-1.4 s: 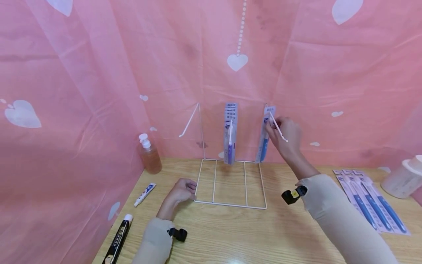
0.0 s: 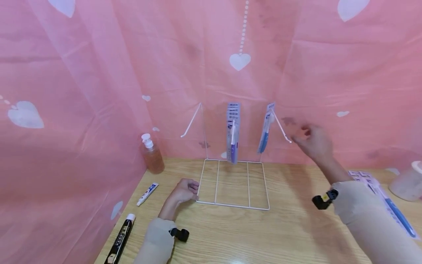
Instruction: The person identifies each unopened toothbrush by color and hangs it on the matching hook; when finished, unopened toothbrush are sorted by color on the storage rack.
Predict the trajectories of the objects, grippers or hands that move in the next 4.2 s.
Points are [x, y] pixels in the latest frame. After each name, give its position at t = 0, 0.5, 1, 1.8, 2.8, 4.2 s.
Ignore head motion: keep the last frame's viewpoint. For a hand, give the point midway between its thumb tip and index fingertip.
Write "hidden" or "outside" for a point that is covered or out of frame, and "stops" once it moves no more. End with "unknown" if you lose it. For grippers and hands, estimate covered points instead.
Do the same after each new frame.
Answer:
packaged blue toothbrush: hidden [358, 198] [356, 196] [354, 191] [336, 163] [291, 169]
right hand: [303, 132] [362, 163] [359, 182] [359, 174] [345, 144] [302, 155]

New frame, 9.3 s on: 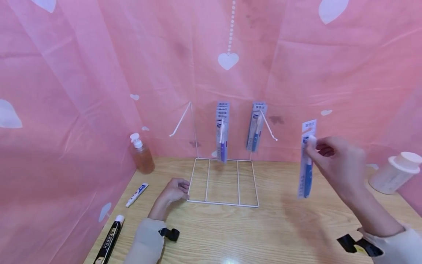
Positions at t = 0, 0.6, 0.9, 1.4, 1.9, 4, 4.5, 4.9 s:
packaged blue toothbrush: [307, 159] [287, 169] [278, 168] [273, 163] [264, 151] [258, 134] stops
right hand: [318, 144] [298, 155] [288, 155] [285, 155] [275, 141] unknown

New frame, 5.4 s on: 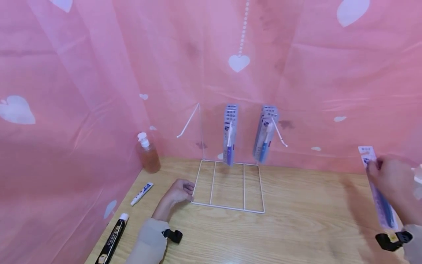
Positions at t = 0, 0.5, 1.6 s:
packaged blue toothbrush: [379, 188] [355, 174] hidden
right hand: [381, 168] [365, 153] unknown

